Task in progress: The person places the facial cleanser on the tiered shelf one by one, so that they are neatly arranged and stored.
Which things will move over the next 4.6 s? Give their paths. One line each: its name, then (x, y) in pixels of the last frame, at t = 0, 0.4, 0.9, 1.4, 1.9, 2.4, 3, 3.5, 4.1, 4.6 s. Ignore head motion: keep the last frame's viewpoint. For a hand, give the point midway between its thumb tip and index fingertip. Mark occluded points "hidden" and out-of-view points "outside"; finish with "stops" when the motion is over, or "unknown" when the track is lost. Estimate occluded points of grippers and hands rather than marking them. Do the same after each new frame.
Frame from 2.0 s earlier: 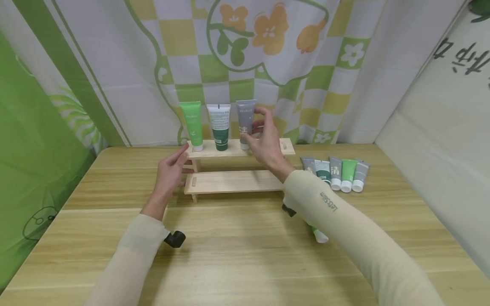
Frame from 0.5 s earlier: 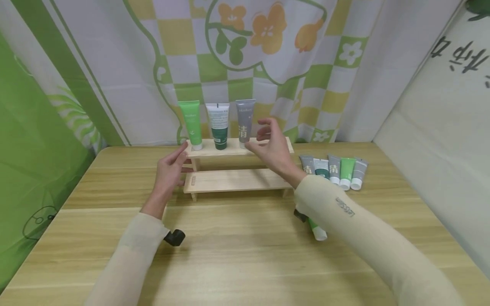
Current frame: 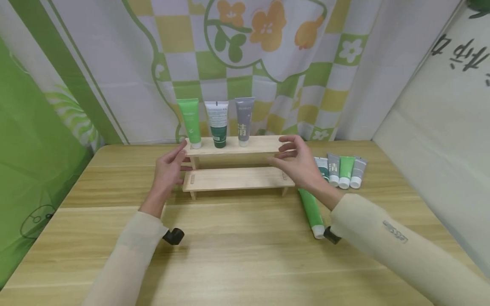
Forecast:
green cleanser tube with white cap: (311, 212) (311, 212) (311, 212) (311, 212) (316, 214) (314, 214) (311, 214) (310, 214) (313, 206) (315, 187)
right hand: (276, 149) (299, 164) (316, 190) (320, 204) (318, 208) (316, 208) (315, 207) (315, 208) (318, 202) (317, 183)

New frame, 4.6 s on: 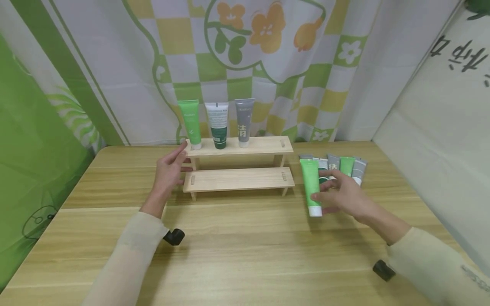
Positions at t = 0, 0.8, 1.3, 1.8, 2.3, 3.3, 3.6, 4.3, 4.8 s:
green cleanser tube with white cap: (312, 186) (292, 153) (280, 133) (271, 122) stops
right hand: (317, 184) (298, 152) (286, 134) (276, 125) (274, 123) (274, 124) (274, 125) (273, 126) (273, 131)

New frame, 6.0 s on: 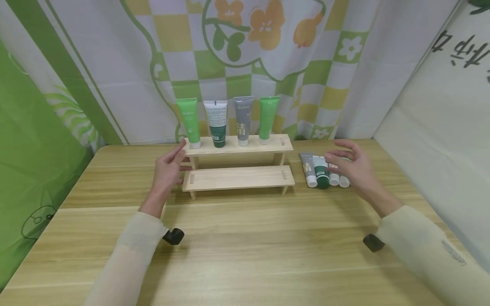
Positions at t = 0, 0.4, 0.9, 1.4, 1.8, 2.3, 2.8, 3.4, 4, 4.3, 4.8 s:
grey cleanser tube with small print: (359, 170) (359, 170) (359, 170) (359, 170) (359, 170) (358, 171) (360, 172) (362, 174) (360, 169) (348, 161) (329, 145)
right hand: (332, 150) (356, 159) (371, 165) (368, 165) (366, 166) (362, 169) (360, 174) (363, 175) (361, 167) (350, 159) (332, 143)

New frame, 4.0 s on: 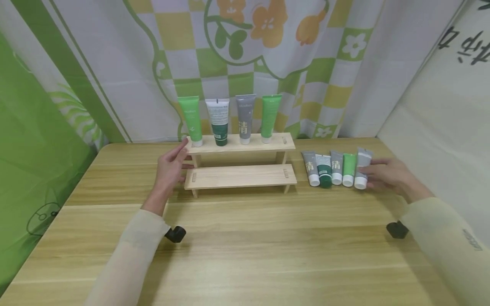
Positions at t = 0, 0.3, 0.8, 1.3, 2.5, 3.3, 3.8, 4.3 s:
grey cleanser tube with small print: (363, 168) (351, 160) (332, 143) (311, 122) (291, 117) stops
right hand: (364, 166) (353, 158) (335, 142) (315, 123) (295, 119) (295, 122) (306, 133) (330, 146)

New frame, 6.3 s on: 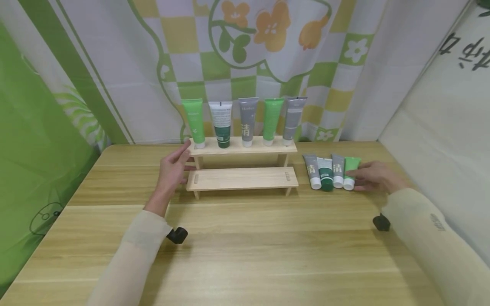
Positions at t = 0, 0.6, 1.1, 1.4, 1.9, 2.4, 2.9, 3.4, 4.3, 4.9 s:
green cleanser tube with white cap: (351, 173) (351, 173) (351, 173) (353, 172) (340, 175) (311, 177) (276, 177) (245, 171) (212, 159) (203, 159)
right hand: (352, 173) (349, 174) (353, 172) (355, 171) (342, 173) (315, 175) (281, 176) (251, 171) (219, 160) (210, 160)

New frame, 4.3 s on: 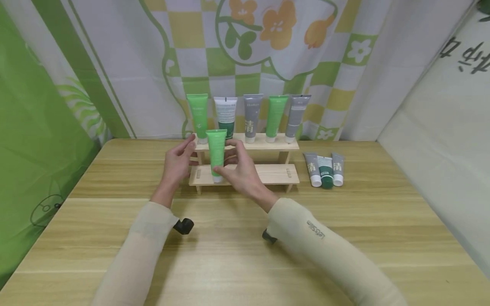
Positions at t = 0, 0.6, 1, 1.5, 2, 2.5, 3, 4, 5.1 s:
green cleanser tube with white cap: (217, 154) (207, 154) stops
right hand: (223, 156) (213, 156) (212, 157) (212, 158) (212, 158) (211, 159) (215, 162) (270, 178) (353, 166)

